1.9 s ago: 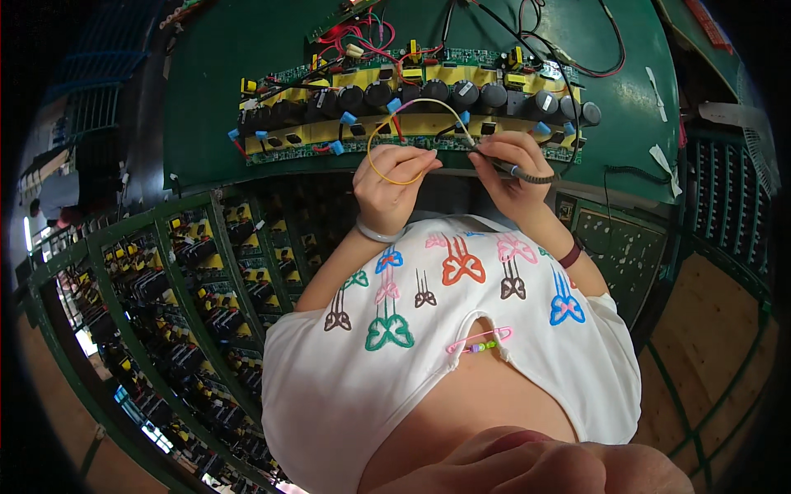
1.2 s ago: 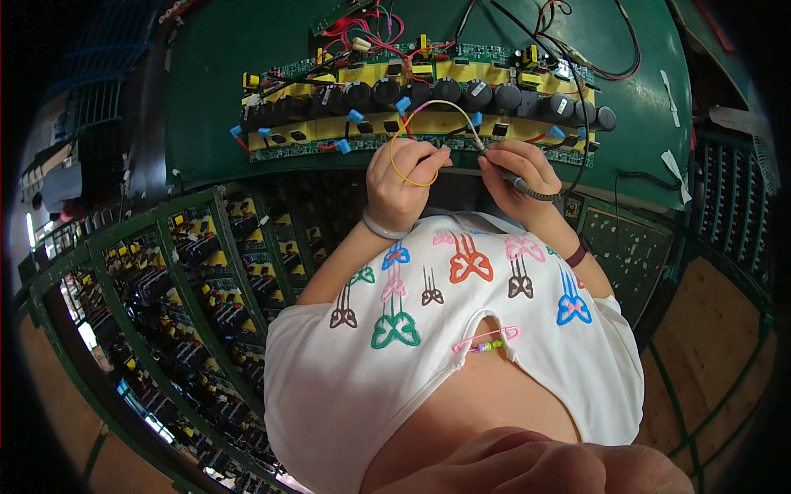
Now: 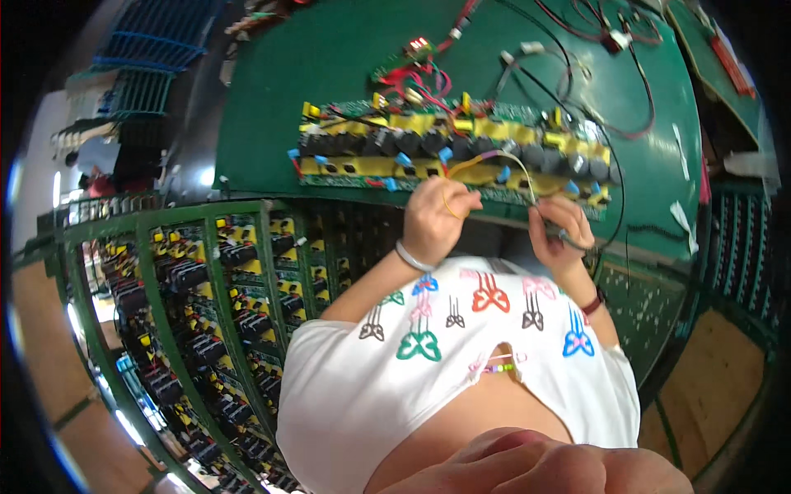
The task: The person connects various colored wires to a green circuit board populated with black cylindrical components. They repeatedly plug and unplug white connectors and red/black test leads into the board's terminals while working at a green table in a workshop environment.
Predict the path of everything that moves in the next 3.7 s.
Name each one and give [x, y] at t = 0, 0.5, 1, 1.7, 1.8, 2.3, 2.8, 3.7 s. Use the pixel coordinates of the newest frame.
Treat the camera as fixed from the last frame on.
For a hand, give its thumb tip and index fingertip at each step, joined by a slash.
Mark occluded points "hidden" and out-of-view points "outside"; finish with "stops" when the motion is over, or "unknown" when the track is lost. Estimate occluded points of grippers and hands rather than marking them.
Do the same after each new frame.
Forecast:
gray test probe with black cable: [559, 233] [555, 229] [548, 226] [560, 245] [554, 246] [549, 240] [548, 236] [567, 97]
yellow and white clip wire: [484, 156] [481, 153] [478, 156] [493, 163] [492, 163] [487, 159] [482, 156] [475, 124]
right hand: [533, 207]/[543, 205] [530, 206]/[540, 202] [531, 207]/[539, 204] [539, 219]/[547, 221] [535, 218]/[542, 219] [530, 214]/[537, 212] [530, 208]/[536, 210] [545, 104]/[557, 101]

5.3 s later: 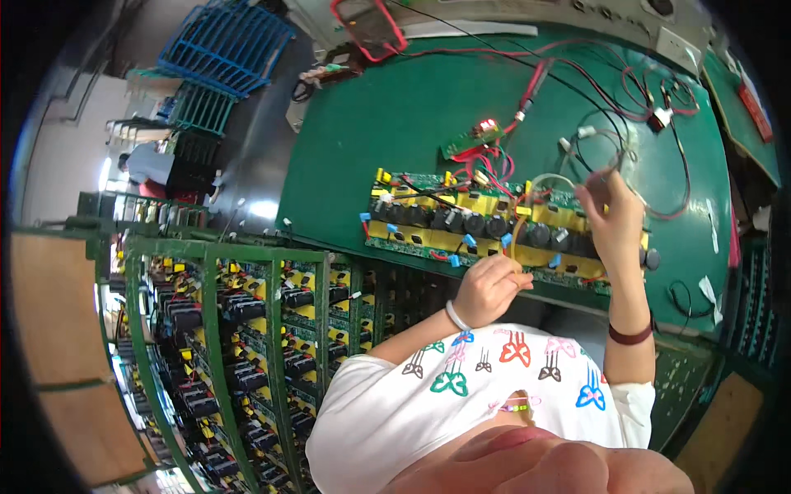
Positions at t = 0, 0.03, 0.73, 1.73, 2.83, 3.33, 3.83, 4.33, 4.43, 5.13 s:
gray test probe with black cable: [602, 188] [599, 189] [587, 178] [597, 179] [644, 199] [644, 199] [644, 199] [644, 199] [644, 199] hidden
small green LED board with red wires: [471, 140] [471, 140] [471, 140] [471, 140] [471, 140] [471, 140] [471, 140] [471, 140] [471, 140] [436, 119]
test lead with white socket: [586, 131] [586, 131] [586, 131] [586, 131] [586, 131] [586, 131] [585, 108] [598, 117] [601, 119] [611, 139]
left hand: [526, 286]/[529, 278] [525, 287]/[529, 278] [522, 288]/[526, 280] [526, 285]/[528, 279] [666, 312]/[664, 307] [615, 282]/[628, 269] [484, 196]/[496, 180] [504, 185]/[530, 176] [502, 184]/[529, 178] [419, 163]/[426, 163]
right hand: [585, 189]/[596, 185] [580, 188]/[591, 184] [569, 188]/[577, 183] [580, 186]/[589, 181] [654, 127]/[657, 105] [587, 128]/[580, 110] [584, 111]/[575, 96] [599, 123]/[605, 115] [600, 123]/[596, 104] [609, 165]/[596, 145]

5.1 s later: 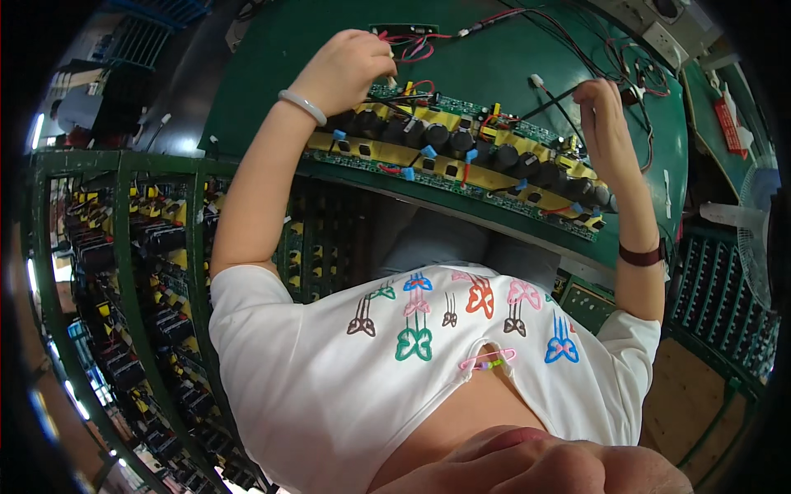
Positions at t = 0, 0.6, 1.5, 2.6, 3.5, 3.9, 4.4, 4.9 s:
small green LED board with red wires: [404, 30] [388, 39] hidden hidden [389, 40] [401, 37] stops
test lead with white socket: [590, 85] [587, 91] [587, 91] [587, 91] [587, 91] [569, 92] [515, 59] [514, 61]
black cable with white plug: hidden hidden hidden hidden hidden hidden [493, 58] [506, 72]
left hand: [377, 71]/[385, 71] [386, 91]/[385, 91] [397, 90]/[396, 85] [410, 86]/[411, 70] [391, 96]/[382, 88] [391, 66]/[385, 53] [482, 67]/[487, 52] [487, 67]/[492, 80]
right hand: [584, 107]/[575, 85] [554, 126]/[543, 107] [565, 118]/[551, 104] [565, 115]/[553, 103] [553, 120]/[539, 101] [559, 89]/[560, 72] [527, 58]/[519, 40] [524, 64]/[524, 49]

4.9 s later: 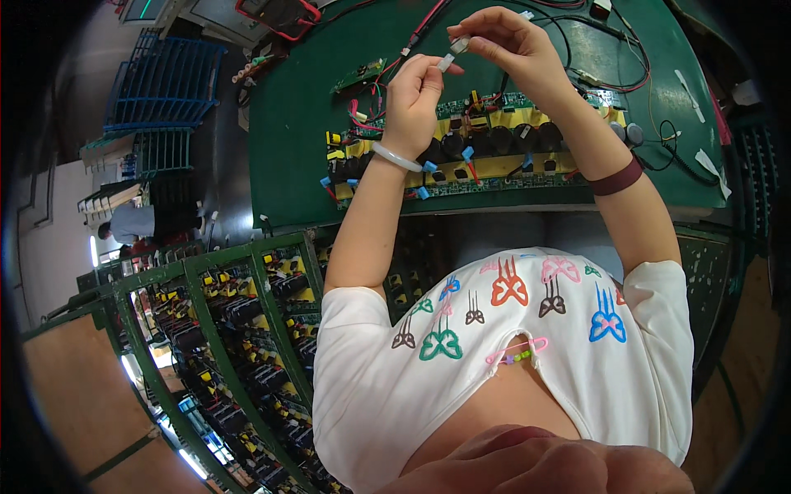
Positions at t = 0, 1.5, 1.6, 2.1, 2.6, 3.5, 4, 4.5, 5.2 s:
long green circuit board with black capacitors: [476, 146] [471, 148] [470, 148] [479, 146] [513, 148] [509, 147] [520, 143] stops
black cable with white plug: [379, 137] [379, 137] [379, 137] [379, 137] [379, 137] [352, 129] [363, 107] [336, 115] [336, 115]
left hand: [439, 65]/[454, 72] [323, 154]/[309, 144] [327, 163]/[320, 152] [345, 167]/[343, 159] [393, 150]/[386, 133] [326, 125]/[325, 123] [355, 97]/[346, 98] [440, 127]/[438, 115] [437, 125]/[433, 121]
right hand: [467, 42]/[461, 28] [562, 143]/[565, 113] [571, 151]/[579, 120] [589, 153]/[594, 125] [634, 142]/[637, 120] [638, 136]/[640, 122] [640, 131]/[641, 118] stops

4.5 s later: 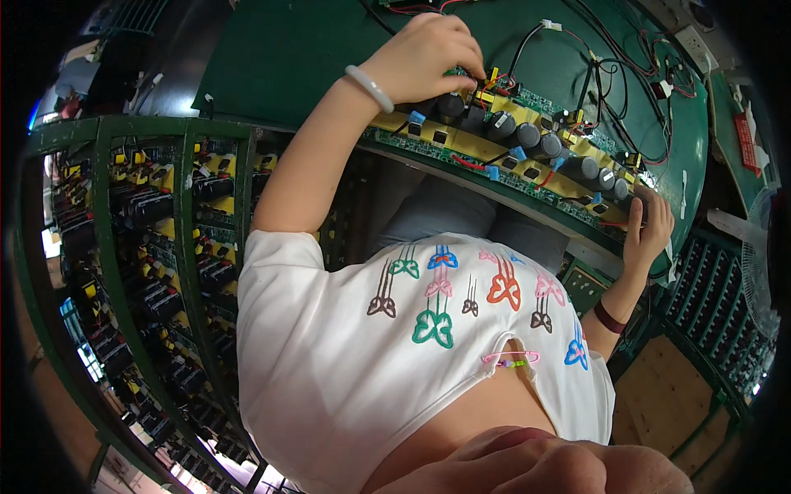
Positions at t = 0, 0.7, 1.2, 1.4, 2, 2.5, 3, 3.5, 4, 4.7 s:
gray test probe with black cable: hidden hidden hidden hidden [655, 107] [733, 118] [713, 100] [604, 191] [547, 222] [529, 219]
yellow and white clip wire: hidden hidden hidden hidden hidden [693, 167] [653, 226] [497, 147] [478, 144] [476, 126]
left hand: [474, 85]/[478, 73] [463, 80]/[461, 75] [469, 71]/[467, 67] [475, 106]/[480, 99] [489, 161]/[501, 157] [672, 241]/[694, 161] [582, 296]/[582, 297] [444, 173]/[451, 161] [461, 186]/[468, 184] [459, 180]/[469, 176]
right hand: [638, 196]/[641, 187] [636, 197]/[643, 184] [663, 88]/[667, 76] [647, 80]/[649, 70] [653, 109]/[659, 102] [724, 111]/[728, 102] [713, 112]/[712, 108] [571, 186]/[582, 179] [518, 201]/[529, 197] [505, 199]/[515, 191]

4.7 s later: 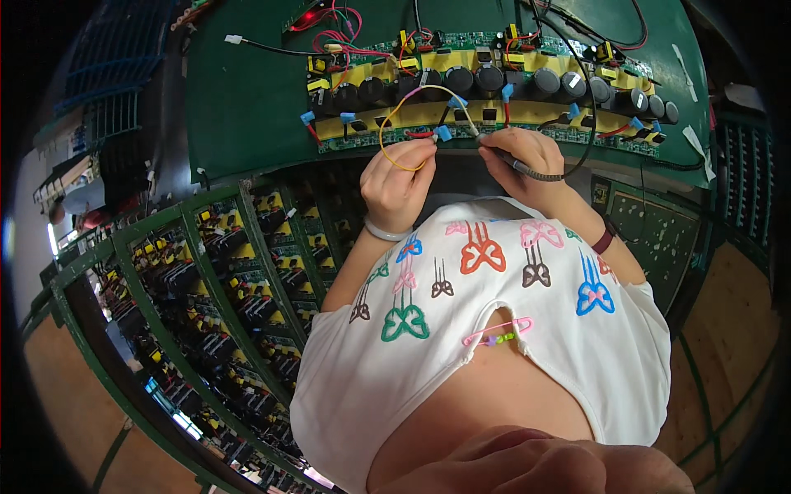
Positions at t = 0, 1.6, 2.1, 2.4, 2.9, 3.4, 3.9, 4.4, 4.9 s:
gray test probe with black cable: [514, 163] [545, 170] [540, 165] [539, 167] [550, 41] [518, 10] [519, 20] [516, 11] [483, 11]
yellow and white clip wire: [405, 98] [445, 92] [439, 90] [441, 98] [431, 68] [438, 64] [439, 73] [428, 73] [406, 70]
right hand: [482, 152]/[486, 140] [517, 150]/[521, 143] [512, 146]/[514, 138] [512, 148]/[517, 145] [516, 36]/[523, 35] [494, 21]/[506, 22] [498, 24]/[511, 22] [489, 17]/[500, 17] [460, 21]/[468, 20]

